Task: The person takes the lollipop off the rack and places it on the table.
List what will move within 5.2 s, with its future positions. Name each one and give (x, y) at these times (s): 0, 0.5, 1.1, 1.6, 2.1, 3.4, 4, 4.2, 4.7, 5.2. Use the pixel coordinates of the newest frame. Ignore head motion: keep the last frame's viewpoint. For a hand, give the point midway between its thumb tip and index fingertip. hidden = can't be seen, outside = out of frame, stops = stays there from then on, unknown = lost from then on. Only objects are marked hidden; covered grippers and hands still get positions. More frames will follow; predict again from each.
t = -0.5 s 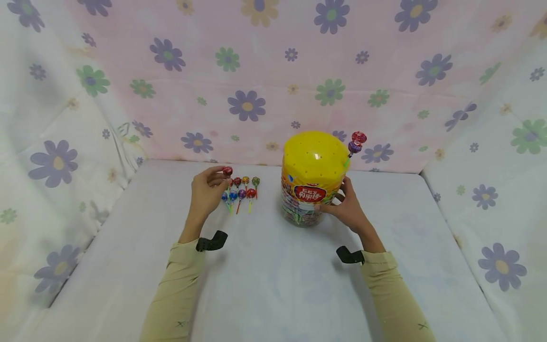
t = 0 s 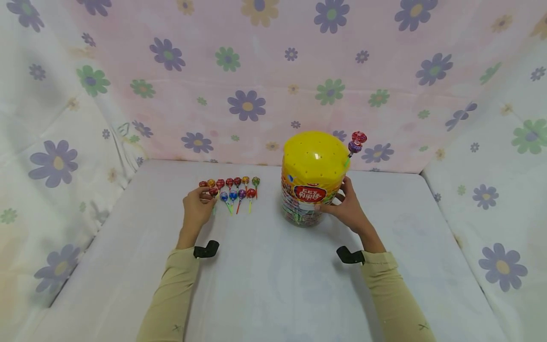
purple lollipop: (355, 147) (355, 147) (355, 147) (355, 147) (355, 147) (331, 131) (224, 156) (209, 176) (206, 192) (206, 195)
dark red lollipop with yellow stick: (203, 184) (203, 184) (203, 184) (203, 184) (203, 184) (203, 184) (203, 184) (203, 184) (203, 184) (192, 188)
left hand: (207, 193) (207, 196) (230, 175) (293, 153) (342, 146) (324, 132) (220, 157) (205, 176) (200, 194) (198, 195)

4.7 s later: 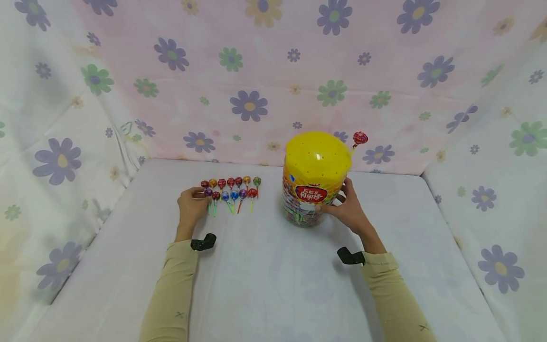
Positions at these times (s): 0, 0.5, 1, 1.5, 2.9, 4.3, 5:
red lollipop: (361, 138) (361, 138) (361, 138) (361, 138) (366, 130) (264, 184) hidden
dark red lollipop with yellow stick: (204, 183) (194, 188) stops
left hand: (201, 193) (199, 195) (220, 177) (273, 156) (359, 132) (259, 185) unknown

